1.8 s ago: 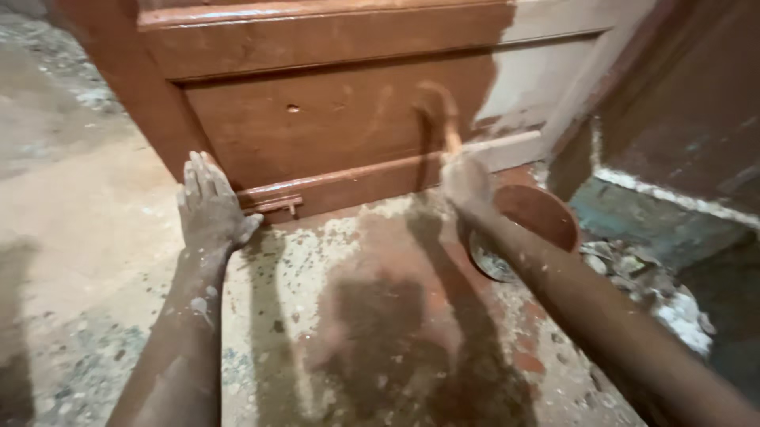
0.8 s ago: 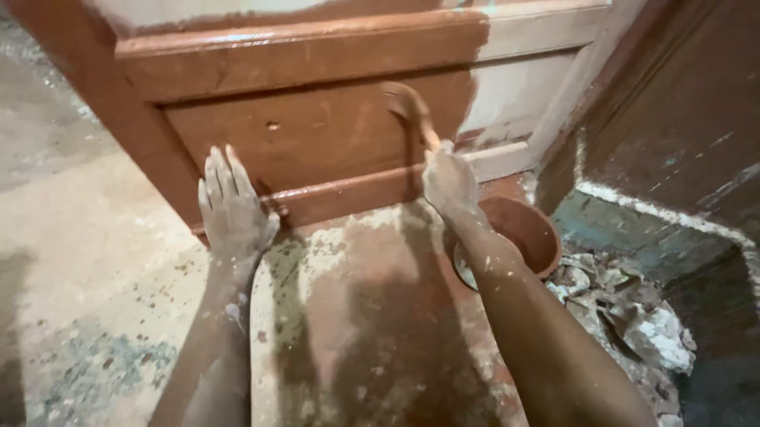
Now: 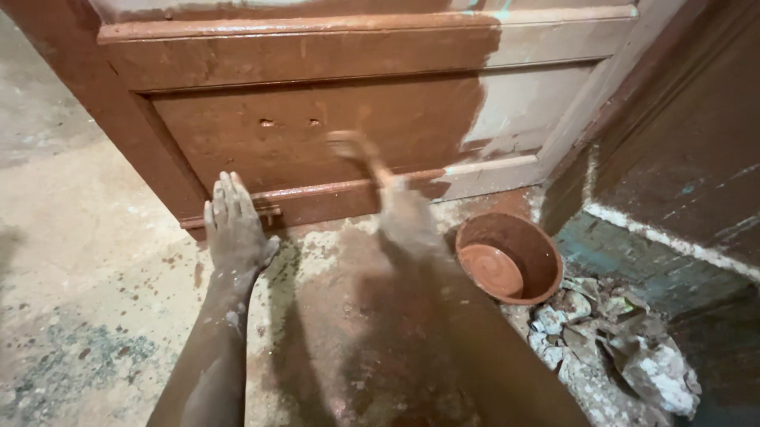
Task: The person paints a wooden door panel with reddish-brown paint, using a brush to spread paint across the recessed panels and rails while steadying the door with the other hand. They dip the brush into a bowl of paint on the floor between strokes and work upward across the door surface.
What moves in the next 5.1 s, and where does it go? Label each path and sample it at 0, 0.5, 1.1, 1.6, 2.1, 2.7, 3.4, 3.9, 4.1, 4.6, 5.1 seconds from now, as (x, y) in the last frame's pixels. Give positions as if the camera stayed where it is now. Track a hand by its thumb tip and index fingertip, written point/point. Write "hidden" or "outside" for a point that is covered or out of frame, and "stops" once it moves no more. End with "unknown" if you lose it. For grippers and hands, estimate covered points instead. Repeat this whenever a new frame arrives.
paintbrush with orange handle: (375, 165) (286, 204) (450, 154) (188, 167) (443, 132) (117, 151) (318, 109) (440, 97) (479, 115) (273, 133) (390, 152)
left hand: (277, 238)/(231, 176) (254, 243)/(203, 181) (227, 228)/(167, 168) (186, 231)/(115, 167) (225, 210)/(164, 138) (152, 218)/(60, 162) (215, 195)/(147, 109) (233, 195)/(166, 112) (246, 195)/(187, 115) (242, 210)/(177, 134) (255, 226)/(205, 156)
right hand: (394, 203)/(388, 194) (310, 222)/(280, 191) (431, 190)/(430, 191) (217, 197)/(236, 197) (431, 147)/(442, 156) (144, 194)/(169, 191) (315, 151)/(336, 152) (431, 128)/(439, 137) (468, 142)/(469, 154) (302, 175)/(294, 142) (386, 175)/(409, 167)

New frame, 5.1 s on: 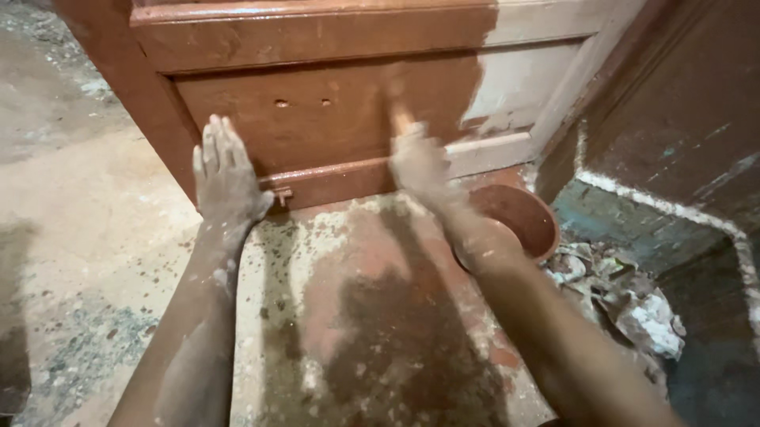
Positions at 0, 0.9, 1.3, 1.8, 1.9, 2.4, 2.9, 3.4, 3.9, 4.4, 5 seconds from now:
paintbrush with orange handle: (401, 115) (449, 125) (249, 154) (414, 129) (429, 131) (227, 152) (440, 132) (257, 152) (421, 131) (258, 142) (438, 134)
left hand: (272, 193)/(222, 120) (275, 200)/(228, 134) (238, 216)/(181, 153) (268, 207)/(219, 142) (268, 206)/(219, 141) (236, 218)/(180, 157) (268, 207)/(215, 141) (248, 219)/(194, 156) (266, 212)/(219, 146) (236, 225)/(181, 164) (264, 221)/(216, 160)
right hand: (399, 137)/(420, 130) (440, 153)/(440, 140) (261, 188)/(273, 191) (413, 163)/(419, 151) (427, 158)/(436, 163) (244, 186)/(259, 183) (433, 160)/(436, 141) (269, 183)/(281, 183) (414, 164)/(422, 124) (266, 180)/(280, 179) (437, 167)/(435, 175)

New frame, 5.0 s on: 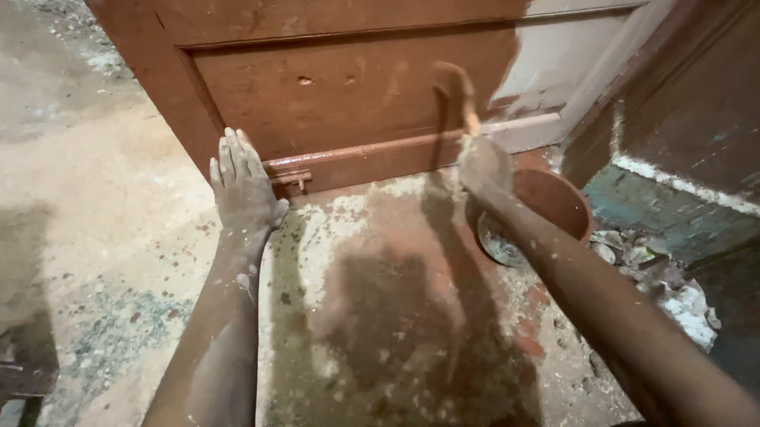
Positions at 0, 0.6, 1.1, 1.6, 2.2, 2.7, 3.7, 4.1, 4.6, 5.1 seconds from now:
paintbrush with orange handle: (469, 109) (231, 134) (477, 114) (256, 124) (486, 112) (234, 127) (256, 129) (490, 118) (281, 165) (463, 152)
left hand: (285, 199)/(236, 132) (241, 181)/(203, 137) (287, 192)/(236, 124) (260, 201)/(204, 135) (269, 201)/(223, 133) (250, 188)/(203, 133) (266, 204)/(215, 137) (297, 196)/(265, 135) (280, 191)/(252, 153) (294, 179)/(276, 144)
right hand: (466, 145)/(462, 154) (249, 175)/(265, 172) (468, 137)/(483, 96) (273, 165)/(281, 157) (473, 133)/(490, 101) (255, 169)/(270, 168) (281, 166)/(279, 149) (477, 145)/(472, 154) (304, 194)/(311, 196) (450, 172)/(457, 153)

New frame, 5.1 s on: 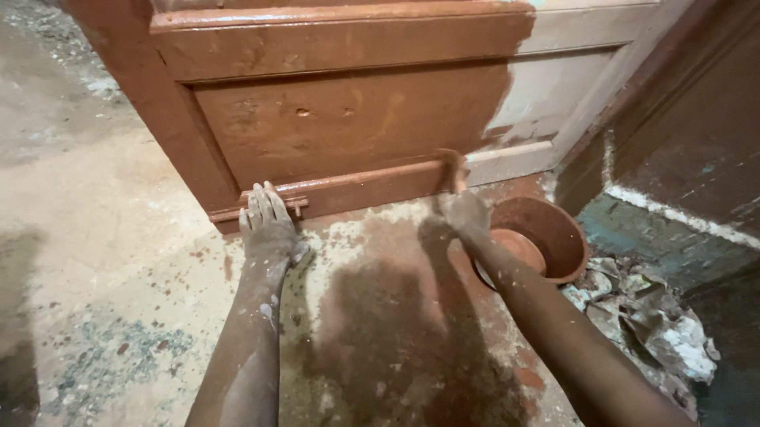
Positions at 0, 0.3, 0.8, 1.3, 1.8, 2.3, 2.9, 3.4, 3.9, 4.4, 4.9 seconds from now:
paintbrush with orange handle: (458, 178) (351, 190) (404, 150) (574, 220) (549, 249) (560, 259) (535, 246) (462, 263) (416, 277) (541, 211) (516, 201)
small round paint bucket: (534, 242) (534, 242) (534, 242) (534, 242) (534, 242) (546, 252) (483, 271) (382, 278) (351, 298) (344, 285) (344, 285)
left hand: (284, 208)/(265, 173) (270, 226)/(237, 181) (277, 254)/(231, 192) (427, 257)/(419, 206) (517, 287)/(494, 240) (530, 260)/(493, 243) (440, 262)/(441, 254) (339, 270)/(345, 260) (313, 290)/(320, 281) (402, 257)/(393, 229) (425, 264)/(419, 216)
right hand: (445, 199)/(452, 178) (341, 185)/(356, 181) (409, 162)/(404, 159) (610, 214)/(613, 218) (553, 248)/(573, 246) (565, 255)/(567, 257) (585, 235)/(580, 246) (508, 244)/(496, 252) (446, 249)/(458, 253) (589, 213)/(610, 228) (553, 222)/(554, 223)

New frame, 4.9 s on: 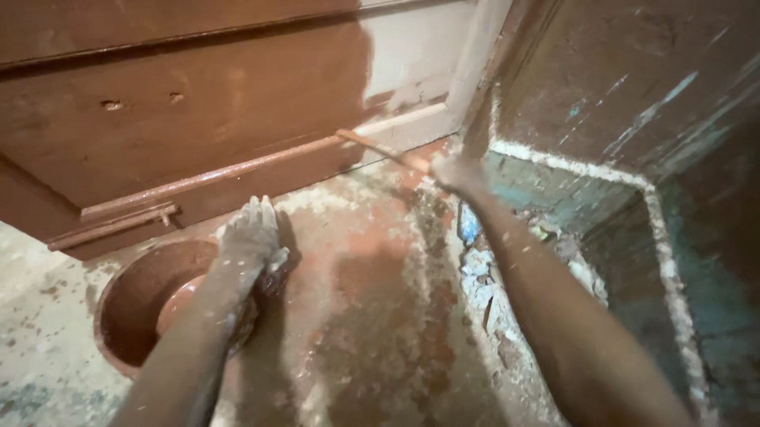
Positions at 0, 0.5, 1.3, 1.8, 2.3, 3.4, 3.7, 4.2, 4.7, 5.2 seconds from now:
paintbrush with orange handle: (392, 154) (413, 134) (413, 91) (367, 177) (437, 155) (369, 176) (362, 200) (413, 180) (313, 202) (408, 139)
left hand: (287, 247)/(267, 190) (374, 227)/(357, 205) (383, 221)/(359, 183) (354, 201)/(322, 159) (359, 202)/(320, 156) (350, 210)/(319, 170) (341, 206)/(315, 165) (327, 219)/(298, 174) (294, 211)/(269, 167) (328, 170)/(307, 126)
right hand: (433, 172)/(439, 173) (449, 135)/(457, 157) (435, 127)/(440, 133) (389, 192)/(386, 185) (435, 182)/(436, 196) (389, 197)/(396, 199) (377, 214)/(385, 213) (407, 196)/(417, 201) (325, 213)/(323, 203) (403, 160)/(401, 160)

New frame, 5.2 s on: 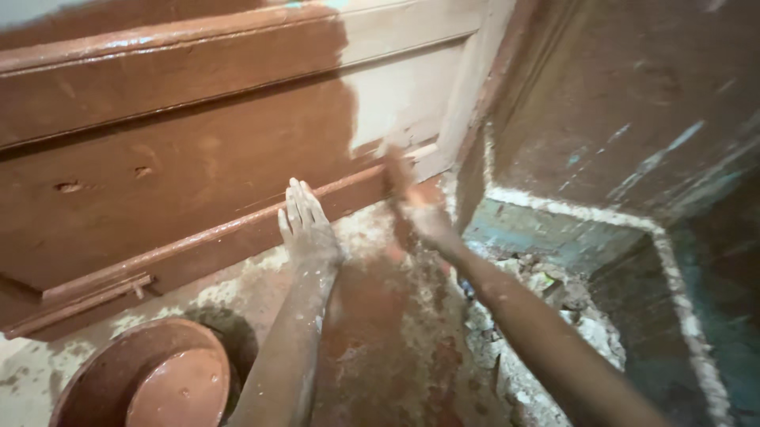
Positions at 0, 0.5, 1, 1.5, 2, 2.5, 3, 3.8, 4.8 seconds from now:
paintbrush with orange handle: (406, 184) (370, 189) (375, 186) (429, 177) (374, 187) (427, 160) (393, 168) (401, 164) (453, 147)
left hand: (325, 227)/(301, 184) (322, 206)/(279, 148) (331, 231)/(297, 169) (337, 227)/(307, 169) (323, 213)/(299, 161) (310, 219)/(277, 152) (322, 216)/(289, 149) (310, 221)/(276, 153) (319, 206)/(292, 135)
right hand: (403, 206)/(401, 205) (407, 200)/(415, 201) (395, 201)/(395, 191) (421, 199)/(428, 205) (398, 207)/(408, 209) (426, 181)/(429, 174) (402, 200)/(400, 189) (409, 193)/(422, 196) (444, 168)/(448, 182)

